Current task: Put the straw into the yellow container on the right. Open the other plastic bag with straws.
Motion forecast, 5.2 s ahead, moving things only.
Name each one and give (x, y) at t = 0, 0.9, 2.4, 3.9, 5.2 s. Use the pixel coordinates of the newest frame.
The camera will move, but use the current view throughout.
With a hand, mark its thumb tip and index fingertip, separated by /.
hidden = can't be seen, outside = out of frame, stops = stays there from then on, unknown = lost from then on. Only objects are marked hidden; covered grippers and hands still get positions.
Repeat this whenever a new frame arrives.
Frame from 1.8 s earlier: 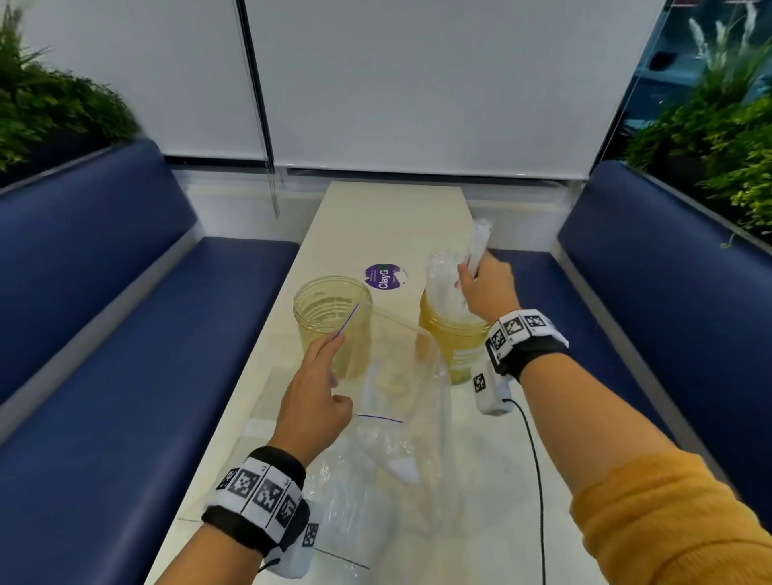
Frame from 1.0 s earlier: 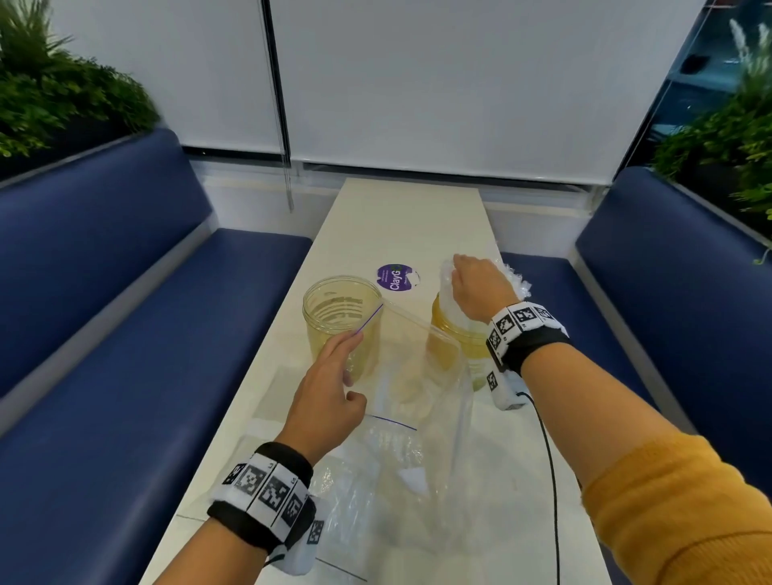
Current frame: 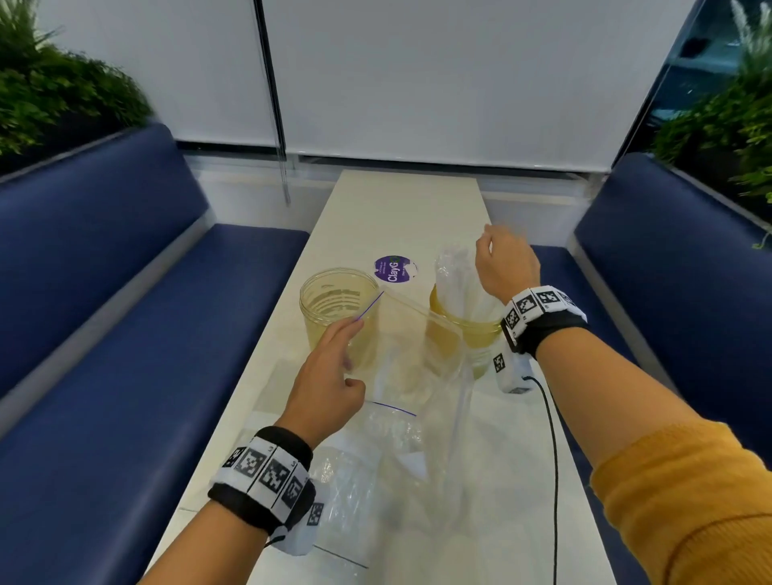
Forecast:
clear zip plastic bag: (419, 396) (402, 420) (376, 516) stops
clear zip plastic bag of clear straws: (350, 489) (350, 489) (257, 420) (244, 455) (249, 481)
left hand: (352, 385)/(365, 324) (362, 397)/(369, 344) (251, 390)/(242, 372) (214, 398)/(205, 407) (203, 427)/(221, 358)
right hand: (490, 235)/(488, 249) (400, 308)/(417, 288) (277, 373)/(283, 373) (304, 390)/(308, 406) (226, 378)/(252, 358)

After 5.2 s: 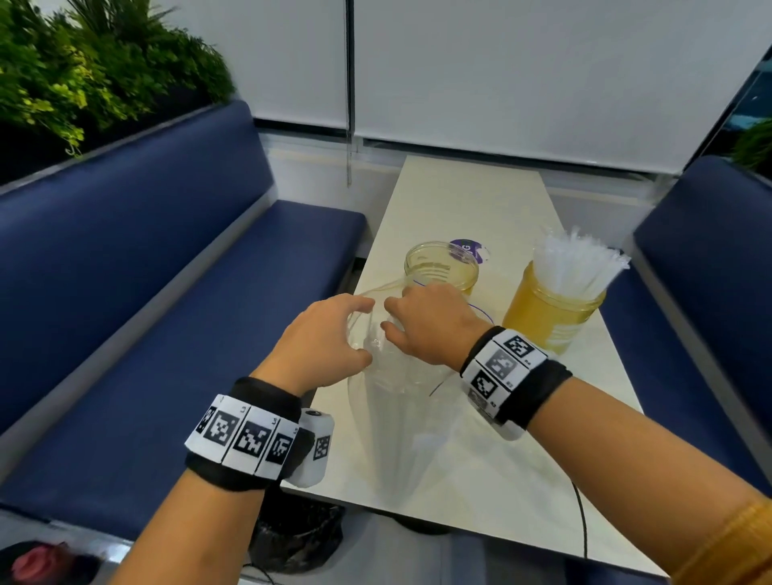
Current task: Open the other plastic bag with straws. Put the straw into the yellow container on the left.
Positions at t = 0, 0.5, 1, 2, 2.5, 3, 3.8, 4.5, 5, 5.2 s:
clear zip plastic bag of clear straws: (402, 404) (398, 411) (395, 415) (406, 388) (398, 383) (406, 379) (391, 396) (389, 403) (397, 400) (398, 391)
bunch of clear wrapped straws: hidden (353, 322) (346, 291) (455, 160) (434, 252) (459, 248) stops
bunch of clear wrapped straws: hidden hidden hidden hidden hidden hidden hidden (392, 325) (394, 290) (396, 268)
left hand: (367, 355)/(375, 301) (420, 351)/(373, 321) (380, 312)/(384, 316) (389, 336)/(378, 305) (376, 326)/(370, 302) (377, 315)/(404, 304) (389, 351)/(397, 307) (409, 336)/(387, 320) (399, 312)/(381, 322) (397, 311)/(373, 319)
right hand: (380, 318)/(393, 306) (342, 286)/(359, 290) (318, 323)/(358, 295) (462, 113)/(473, 137) (424, 242)/(453, 248) (397, 309)/(403, 322) (380, 360)/(392, 359) (373, 285)/(399, 292) (371, 285)/(388, 310) (389, 243)/(406, 276)

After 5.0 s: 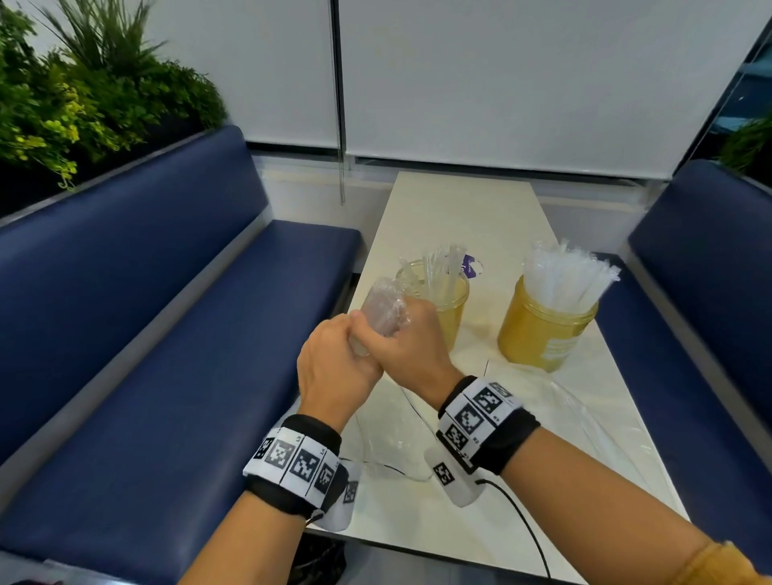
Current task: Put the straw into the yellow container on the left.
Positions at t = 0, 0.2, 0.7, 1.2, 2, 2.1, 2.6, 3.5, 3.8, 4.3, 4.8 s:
clear zip plastic bag of clear straws: (386, 428) (387, 418) (375, 382) (372, 368) (370, 393) (370, 398) (373, 419) (381, 422) (379, 423) (375, 391) (372, 384)
bunch of clear wrapped straws: (379, 316) (380, 294) (472, 187) (435, 279) hidden hidden hidden hidden hidden hidden hidden
bunch of clear wrapped straws: hidden hidden hidden hidden hidden hidden hidden (366, 337) (371, 318) (445, 199) (437, 278)
left hand: (386, 337)/(368, 348) (385, 335)/(360, 345) (360, 337)/(355, 312) (344, 328)/(348, 301) (365, 349)/(378, 307) (367, 356)/(382, 314) (367, 373)/(382, 327) (366, 350)/(357, 342) (377, 331)/(353, 350) (361, 333)/(352, 320) (356, 327)/(350, 313)
right hand: (354, 312)/(374, 336) (372, 269)/(390, 301) (478, 144)/(498, 184) (425, 265)/(446, 274) (367, 356)/(370, 341) (369, 360)/(378, 344) (372, 370)/(384, 362) (335, 305)/(367, 311) (337, 318)/(369, 348) (444, 159)/(459, 205) (424, 262)/(448, 276)

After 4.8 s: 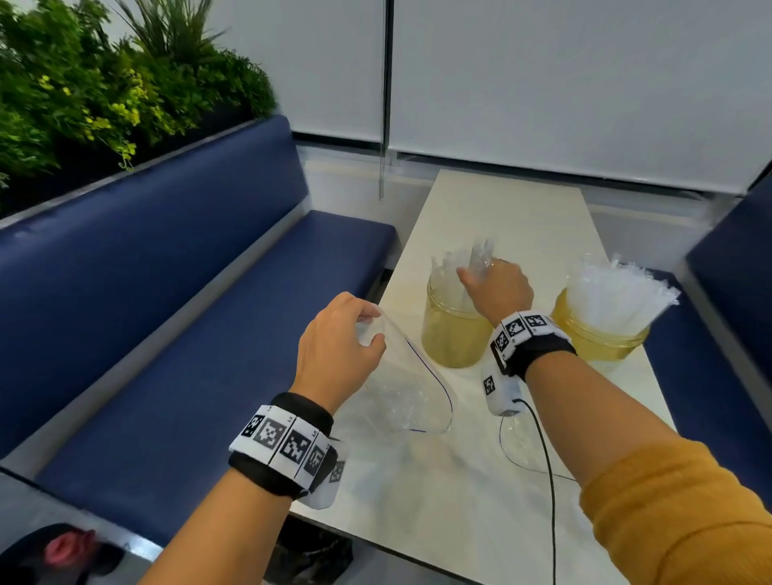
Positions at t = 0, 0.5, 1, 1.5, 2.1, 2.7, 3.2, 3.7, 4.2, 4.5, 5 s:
clear zip plastic bag of clear straws: (396, 388) (406, 385) (411, 381) (404, 387) (410, 427) (395, 444) (401, 395) (397, 369) (400, 367) (398, 369) (398, 388)
bunch of clear wrapped straws: hidden hidden hidden hidden hidden (407, 326) (505, 209) (470, 283) hidden hidden hidden
left hand: (385, 328)/(380, 313) (384, 322)/(389, 303) (378, 338)/(396, 301) (385, 359)/(407, 314) (428, 409)/(407, 337) (402, 343)/(391, 332) (397, 353)/(387, 325) (358, 332)/(377, 302) (365, 321)/(386, 284) (382, 330)/(401, 291) (385, 351)/(394, 304)
right hand: (460, 266)/(484, 283) (449, 242)/(465, 218) (428, 275)/(451, 303) (388, 432)/(398, 409) (391, 360)/(405, 364) (369, 322)/(397, 327) (518, 173)/(527, 222) (465, 271)/(481, 282) (460, 267)/(469, 282) (393, 357)/(407, 349) (387, 358)/(407, 350)

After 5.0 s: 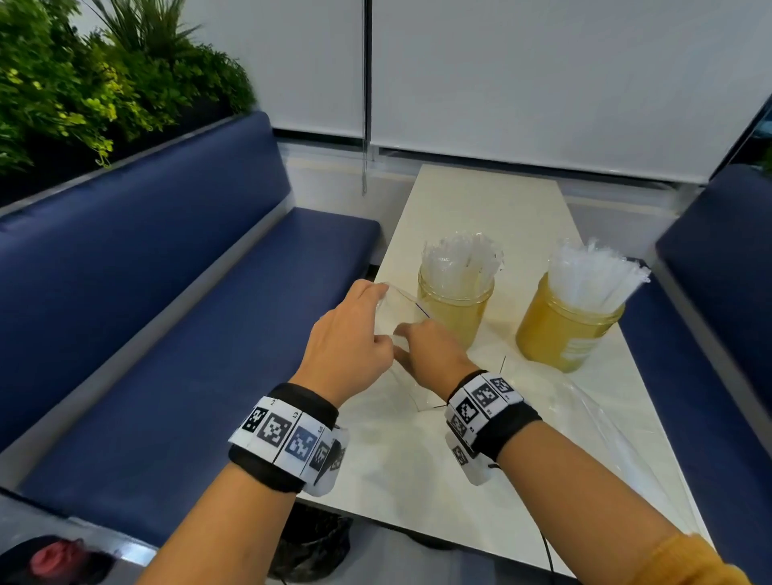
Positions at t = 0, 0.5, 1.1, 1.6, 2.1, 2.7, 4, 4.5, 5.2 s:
clear zip plastic bag of clear straws: (394, 368) (389, 372) (401, 361) (391, 336) (403, 333) (400, 338) (405, 388) (401, 347) (406, 348)
bunch of clear wrapped straws: hidden (389, 320) (428, 242) (484, 241) (464, 276) hidden hidden hidden hidden
bunch of clear wrapped straws: hidden hidden hidden hidden hidden hidden (398, 284) (512, 156) (465, 273)
left hand: (381, 333)/(388, 287) (416, 340)/(385, 308) (400, 316)/(383, 292) (360, 311)/(368, 279) (367, 311)/(374, 271) (386, 342)/(403, 280) (400, 301)/(391, 294) (368, 311)/(381, 283) (370, 311)/(382, 275)
right hand: (382, 343)/(400, 335) (380, 295)/(388, 297) (441, 184)/(447, 228) (490, 194)/(499, 224) (450, 258)/(479, 252) (388, 355)/(405, 345) (373, 266)/(394, 297) (520, 106)/(519, 161) (450, 233)/(482, 242)

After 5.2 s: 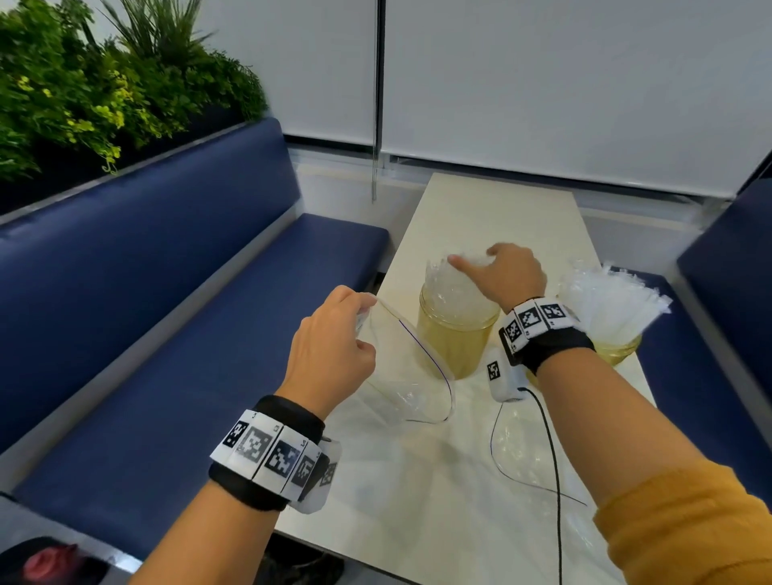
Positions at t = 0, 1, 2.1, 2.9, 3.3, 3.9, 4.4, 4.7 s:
clear zip plastic bag of clear straws: (398, 380) (391, 402) (397, 435) (390, 382) (394, 381) (399, 381) (403, 367) (403, 375)
bunch of clear wrapped straws: hidden hidden (392, 327) (491, 217) (470, 281) (454, 306) hidden hidden
left hand: (361, 338)/(375, 300) (376, 378)/(395, 327) (395, 333)/(385, 345) (371, 341)/(373, 318) (382, 339)/(379, 317) (374, 339)/(387, 306) (381, 358)/(408, 293) (382, 371)/(409, 306)
right hand: (452, 254)/(486, 263) (399, 373)/(416, 380) (342, 330)/(373, 337) (489, 180)/(500, 203) (461, 257)/(482, 277) (450, 260)/(458, 257) (389, 371)/(399, 357) (402, 400)/(403, 380)

